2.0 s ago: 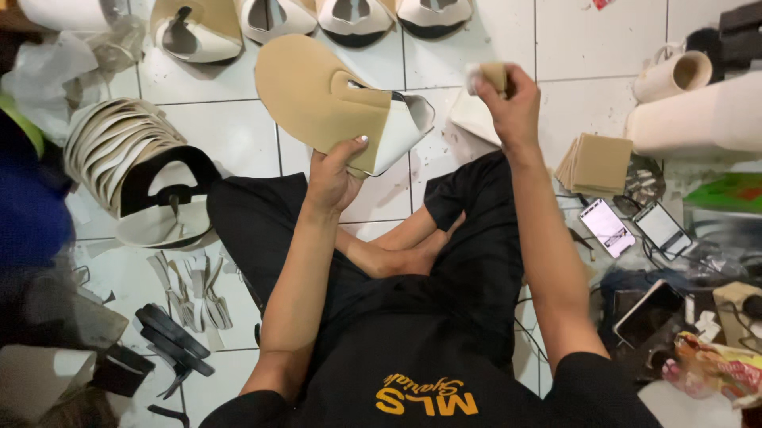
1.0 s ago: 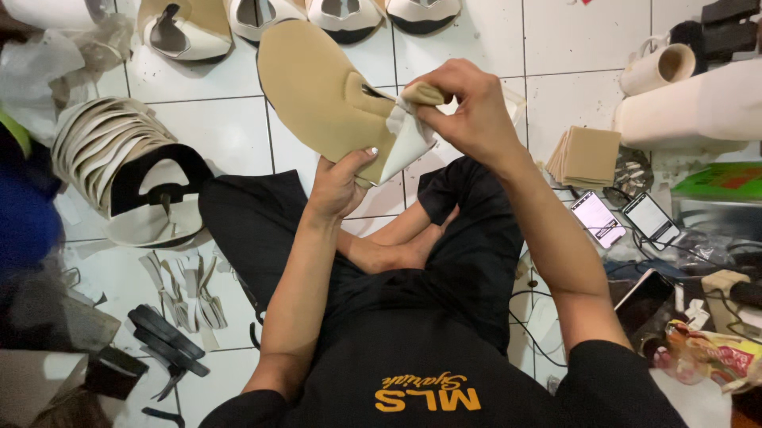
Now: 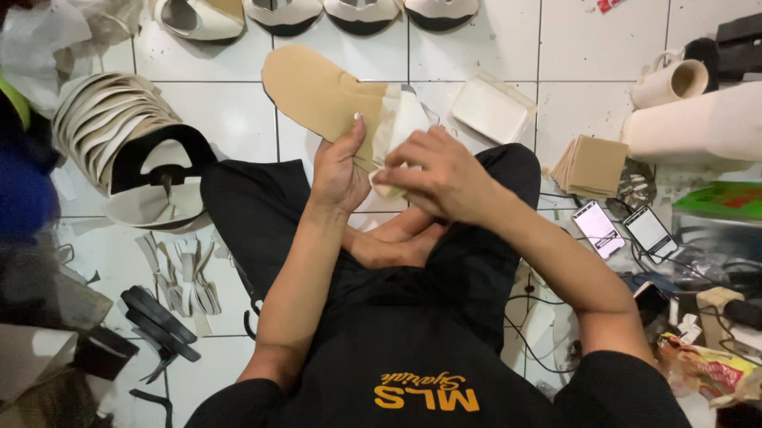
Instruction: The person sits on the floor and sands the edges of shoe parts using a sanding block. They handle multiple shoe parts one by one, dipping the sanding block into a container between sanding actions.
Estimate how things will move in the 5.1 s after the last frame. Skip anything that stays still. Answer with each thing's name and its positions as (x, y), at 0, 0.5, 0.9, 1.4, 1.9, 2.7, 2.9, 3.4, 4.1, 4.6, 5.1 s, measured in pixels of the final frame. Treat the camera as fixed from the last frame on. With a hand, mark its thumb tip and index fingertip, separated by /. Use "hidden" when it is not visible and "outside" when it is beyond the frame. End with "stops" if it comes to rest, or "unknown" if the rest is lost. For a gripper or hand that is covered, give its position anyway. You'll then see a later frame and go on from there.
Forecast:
tan, white and black shoe upper: (345, 109) (366, 113) (359, 108) (354, 112) (355, 108) (357, 124) (354, 122) (364, 112) (373, 121) (383, 137) (385, 122)
small tan sanding block: (388, 184) (435, 104) (414, 130) (403, 146) (400, 138) (438, 123) (431, 133) (449, 126) (491, 101) (484, 116) (452, 117)
left hand: (358, 126)/(360, 103) (370, 151)/(374, 127) (371, 142)/(374, 116) (349, 117)/(368, 100) (355, 131)/(378, 108) (342, 127)/(378, 109) (354, 137)/(382, 121) (360, 151)/(383, 135) (371, 152)/(376, 121) (384, 146)/(383, 120) (395, 157)/(390, 153)
right hand: (392, 184)/(387, 182) (448, 114)/(422, 103) (421, 139)/(407, 135) (405, 148)/(394, 145) (404, 141)/(397, 128) (435, 130)/(430, 120) (426, 137)/(425, 131) (442, 122)/(441, 113) (494, 108)/(494, 110) (478, 127)/(486, 118) (437, 136)/(434, 110)

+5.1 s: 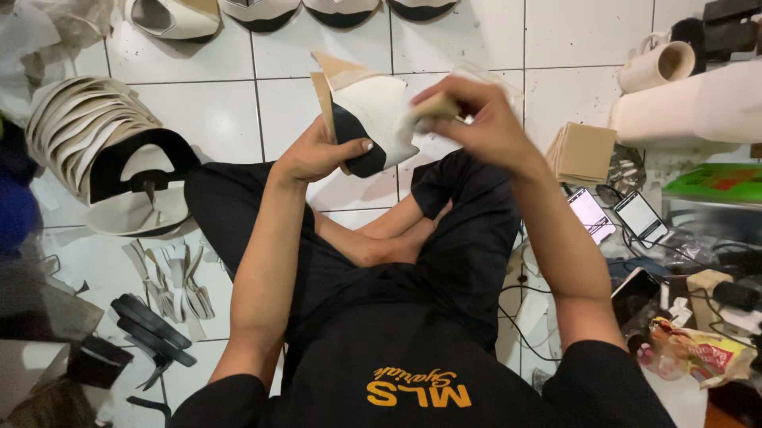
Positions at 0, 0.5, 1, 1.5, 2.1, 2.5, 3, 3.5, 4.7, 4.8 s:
tan, white and black shoe upper: (364, 117) (356, 120) (353, 115) (354, 106) (349, 114) (359, 121) (354, 115) (362, 132) (365, 140) (366, 139)
small tan sanding block: (432, 109) (408, 154) (404, 141) (379, 149) (426, 105) (427, 111) (412, 115) (431, 113) (422, 155) (448, 127)
left hand: (377, 153)/(371, 148) (379, 144)/(373, 134) (378, 147)/(370, 119) (393, 166)/(392, 157) (384, 155)/(387, 145) (395, 159)/(391, 147) (396, 168)/(397, 175) (361, 162)/(363, 124) (343, 112)/(369, 110) (341, 113)/(369, 115)
right hand: (418, 129)/(413, 103) (420, 149)/(398, 145) (408, 135)/(406, 121) (387, 139)/(386, 130) (415, 123)/(415, 117) (418, 119)/(417, 105) (399, 123)/(396, 117) (420, 117)/(420, 106) (434, 151)/(418, 137) (447, 137)/(433, 126)

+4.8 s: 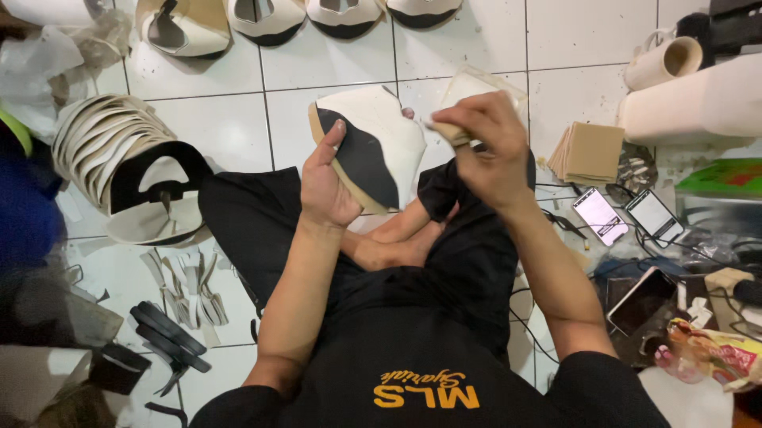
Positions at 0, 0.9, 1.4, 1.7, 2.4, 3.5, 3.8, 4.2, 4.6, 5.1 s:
tan, white and black shoe upper: (369, 145) (375, 145) (389, 165) (392, 162) (363, 119) (378, 117) (377, 115) (383, 115) (389, 127) (375, 111)
small tan sanding block: (449, 131) (429, 142) (443, 124) (449, 114) (485, 84) (475, 107) (499, 55) (417, 76) (418, 72) (395, 126)
left hand: (345, 121)/(371, 122) (356, 134)/(389, 139) (371, 162)/(391, 159) (376, 157)/(399, 154) (361, 143)/(363, 120) (358, 106)/(370, 93) (354, 98)/(383, 96) (367, 105)/(395, 104) (366, 115)/(404, 120) (340, 105)/(386, 90)
right hand: (448, 140)/(434, 130) (444, 141)/(423, 136) (451, 121)/(434, 119) (457, 107)/(435, 110) (475, 90)/(484, 80) (471, 115)/(480, 108) (489, 64)/(496, 62) (410, 99)/(408, 78) (414, 94)/(415, 83) (395, 125)/(402, 119)

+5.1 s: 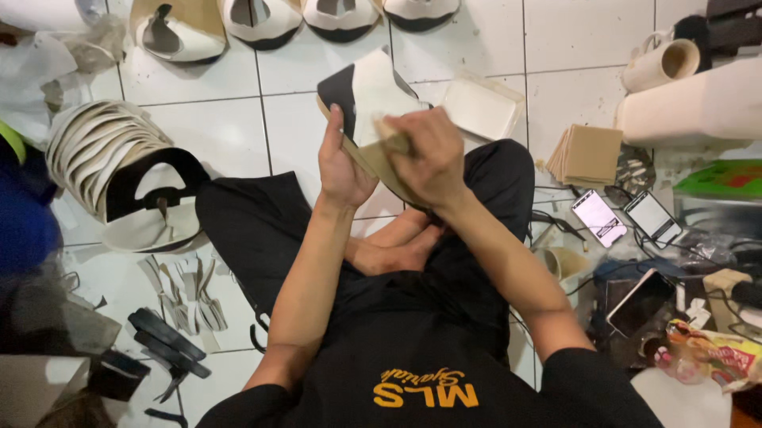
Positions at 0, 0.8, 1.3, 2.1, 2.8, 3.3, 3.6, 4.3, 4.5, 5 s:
tan, white and black shoe upper: (371, 119) (386, 140) (380, 130) (372, 124) (386, 157) (392, 160) (387, 151) (382, 143) (383, 145) (392, 164)
small tan sanding block: (392, 134) (443, 116) (447, 126) (409, 149) (468, 136) (467, 131) (410, 166) (400, 161) (412, 149) (449, 147)
left hand: (336, 113)/(383, 98) (337, 127)/(377, 110) (337, 130)/(376, 107) (343, 133)/(386, 111) (342, 134)/(391, 122) (355, 135)/(400, 131) (366, 130)/(421, 130) (373, 148)/(421, 154) (374, 148)/(416, 154) (350, 131)/(399, 129)
right hand: (392, 134)/(399, 128) (429, 121)/(440, 120) (430, 129)/(448, 143) (393, 168)/(406, 168) (450, 139)/(452, 136) (446, 136)/(446, 129) (409, 162)/(399, 158) (406, 161)/(396, 155) (419, 148)/(409, 136) (438, 146)/(445, 138)

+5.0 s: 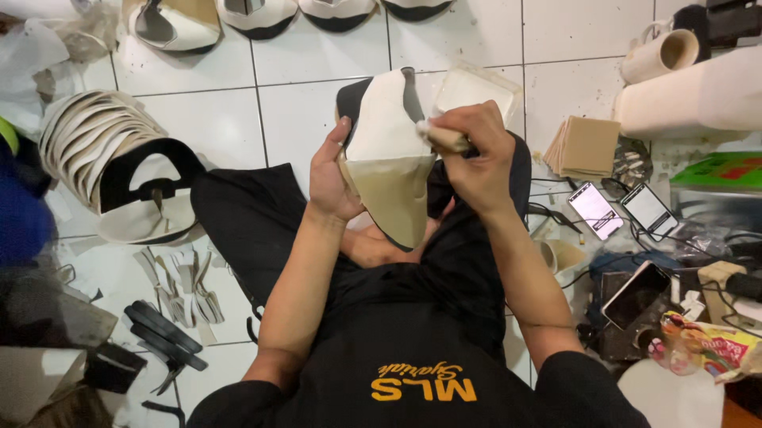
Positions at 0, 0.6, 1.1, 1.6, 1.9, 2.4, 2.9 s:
tan, white and black shoe upper: (387, 155) (385, 150) (392, 150) (394, 144) (396, 153) (389, 134) (387, 130)
small tan sanding block: (444, 137) (437, 148) (438, 147) (433, 141) (457, 112) (428, 122) (437, 117)
left hand: (345, 121)/(394, 119) (351, 126)/(398, 118) (367, 131)/(407, 130) (368, 128)/(405, 128) (370, 143)/(400, 139) (374, 130)/(399, 135) (377, 134)/(406, 127)
right hand: (433, 135)/(439, 127) (437, 146)/(436, 137) (435, 142)/(436, 132) (429, 142)/(431, 138) (441, 119)/(443, 111) (431, 133)/(415, 129) (431, 128)/(422, 123)

